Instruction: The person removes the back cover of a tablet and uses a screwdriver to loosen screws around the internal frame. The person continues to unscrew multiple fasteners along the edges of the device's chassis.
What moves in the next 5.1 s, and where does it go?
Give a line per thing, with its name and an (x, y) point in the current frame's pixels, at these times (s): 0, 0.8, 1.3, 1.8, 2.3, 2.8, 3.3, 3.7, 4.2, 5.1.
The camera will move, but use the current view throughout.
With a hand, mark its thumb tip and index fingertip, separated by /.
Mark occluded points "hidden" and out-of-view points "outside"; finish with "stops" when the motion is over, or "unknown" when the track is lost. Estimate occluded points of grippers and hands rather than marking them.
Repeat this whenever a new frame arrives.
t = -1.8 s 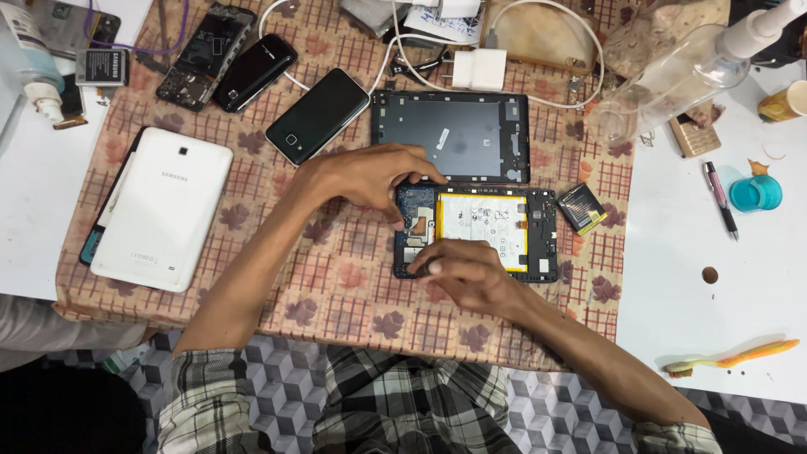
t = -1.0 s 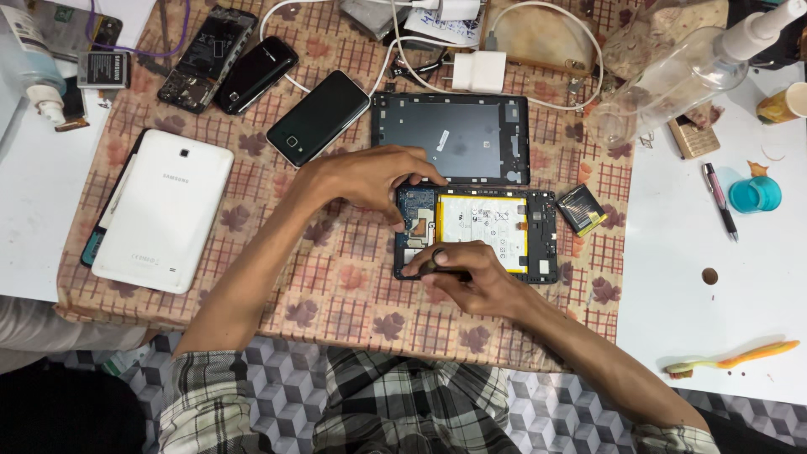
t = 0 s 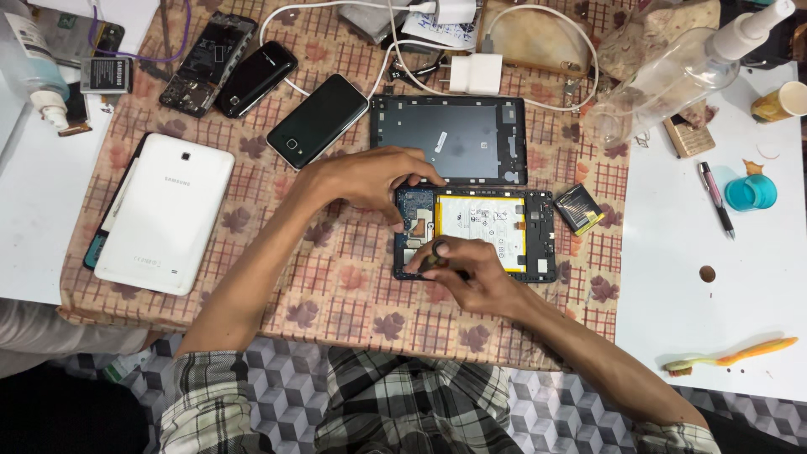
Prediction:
right hand: (423, 277)/(428, 252) (425, 295)/(445, 253) (425, 273)/(435, 241) (424, 288)/(442, 259) (436, 270)/(453, 241) (433, 275)/(447, 247) (432, 274)/(448, 247) (431, 276)/(443, 253) (432, 276)/(444, 255) (421, 292)/(438, 265)

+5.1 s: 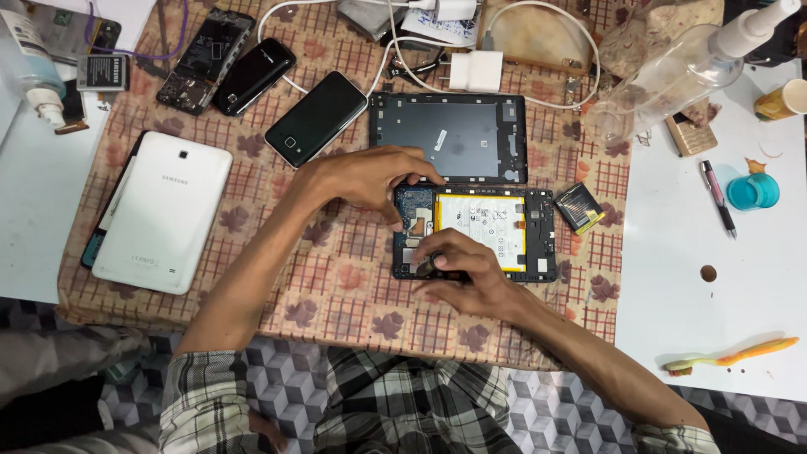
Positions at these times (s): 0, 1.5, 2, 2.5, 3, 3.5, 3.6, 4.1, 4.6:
black and green precision screwdriver: (431, 264) (436, 268) (446, 255) (520, 186) (516, 186) (513, 188) (512, 189) (512, 190) (507, 193)
left hand: (390, 234)/(442, 188) (388, 235)/(439, 186) (390, 237)/(442, 189) (400, 263)/(404, 259) (402, 271)/(419, 260) (402, 269)/(417, 263) (400, 270)/(415, 264) (409, 274)/(425, 265) (403, 265)/(407, 262)
right hand: (421, 291)/(438, 264) (418, 290)/(437, 274) (440, 270)/(459, 247) (509, 198)/(565, 150) (504, 203)/(558, 154) (502, 205)/(554, 153) stops

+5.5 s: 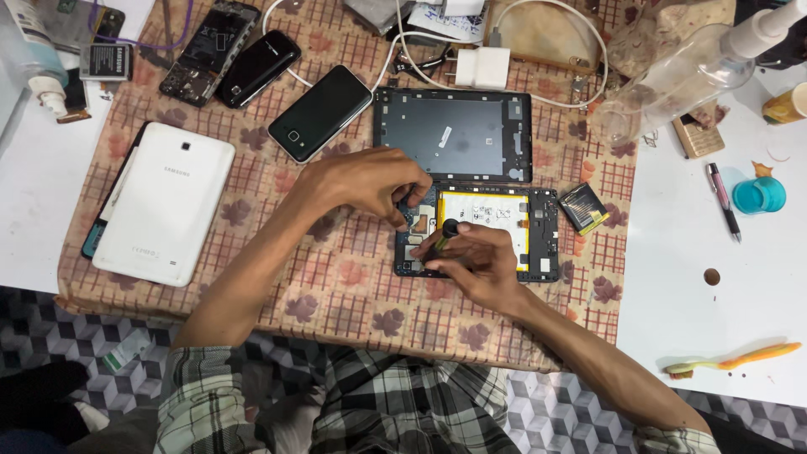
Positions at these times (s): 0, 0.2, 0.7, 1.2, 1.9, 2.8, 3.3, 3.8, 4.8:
black and green precision screwdriver: (440, 242) (439, 243) (439, 245) (438, 257) (443, 257) (439, 255) (438, 260) (439, 260) (468, 231)
left hand: (398, 234)/(399, 205) (398, 235)/(401, 205) (399, 235)/(402, 207) (398, 235)/(404, 206) (399, 236)/(402, 207) (400, 235)/(402, 206) (398, 237)/(402, 207) (396, 235)/(402, 207) (410, 278)/(404, 258)
right hand: (435, 263)/(457, 226) (436, 261)/(457, 228) (433, 263)/(455, 231) (427, 283)/(456, 249) (432, 266)/(422, 254) (437, 270)/(455, 240) (434, 273)/(449, 246) (423, 280)/(444, 253) (452, 248)/(495, 209)

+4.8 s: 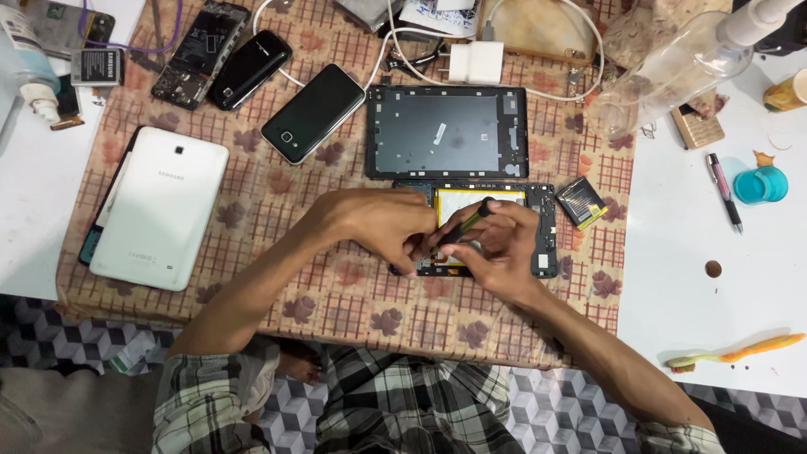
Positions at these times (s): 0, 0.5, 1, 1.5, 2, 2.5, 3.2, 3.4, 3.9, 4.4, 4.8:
black and green precision screwdriver: (463, 227) (478, 212) (516, 188) (513, 188) (488, 191) (471, 203) (469, 202) (468, 201) (463, 212) (465, 209) (473, 204)
left hand: (406, 276)/(400, 256) (432, 257)/(435, 242) (417, 143)/(424, 142) (418, 143)/(420, 135) (404, 221)/(429, 180) (389, 230)/(435, 184) (388, 232)/(437, 185) (388, 232)/(438, 185) (380, 230)/(441, 183) (380, 232)/(445, 178) (379, 231)/(446, 175)
right hand: (447, 244)/(490, 204) (462, 229)/(515, 182) (494, 200)/(567, 161) (493, 200)/(561, 159) (470, 204)/(521, 160) (457, 216)/(501, 174) (458, 217)/(498, 173) (457, 218)/(497, 172) (452, 228)/(489, 181) (454, 224)/(494, 187) (462, 218)/(502, 180)

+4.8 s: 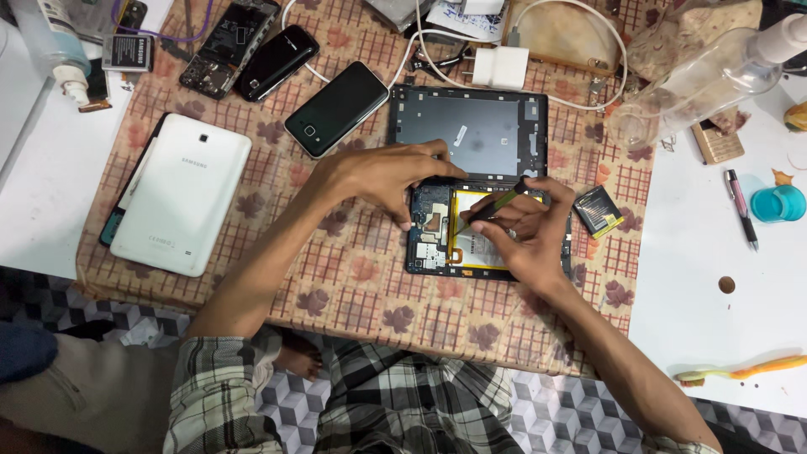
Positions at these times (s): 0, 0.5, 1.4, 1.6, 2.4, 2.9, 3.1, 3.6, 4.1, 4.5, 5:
black and green precision screwdriver: (492, 208) (489, 210) (491, 210) (491, 210) (489, 211) (490, 211) (492, 210) (496, 209) (498, 208) (497, 208) (511, 199)
small metal shield plate: (430, 253) (430, 253) (430, 253) (430, 253) (430, 253) (430, 253) (430, 253) (430, 244) (383, 202) (377, 213) (377, 213)
left hand: (394, 230)/(465, 177) (395, 229)/(464, 176) (398, 232)/(464, 178) (398, 232)/(464, 179) (398, 231)/(463, 178) (421, 239)/(458, 195) (426, 240)/(445, 216) (428, 233)/(428, 225) (407, 201)/(404, 189) (384, 201)/(399, 188) (402, 196)/(419, 171)
right hand: (480, 221)/(524, 185) (477, 223)/(520, 185) (480, 220)/(516, 185) (479, 219)/(515, 186) (479, 220)/(516, 188) (477, 220)/(517, 187) (479, 220)/(518, 189) (482, 219)/(523, 187) (483, 217)/(525, 185) (483, 218)/(524, 186) (498, 208)/(548, 169)

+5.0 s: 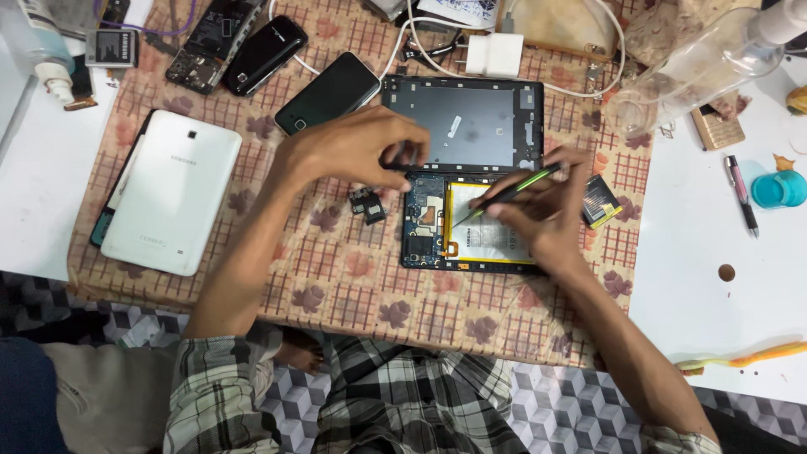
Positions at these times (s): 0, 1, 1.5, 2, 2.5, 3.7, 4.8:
black and green precision screwdriver: (507, 193) (607, 156) (602, 159) (598, 162) (571, 174) (573, 169) (577, 166)
left hand: (397, 192)/(414, 166) (429, 227)/(464, 170) stops
right hand: (493, 203)/(543, 163) (582, 167)/(649, 138) (574, 173)/(637, 138) (572, 175)/(632, 144) (544, 192)/(598, 160) (548, 190)/(601, 152) (558, 195)/(614, 157)

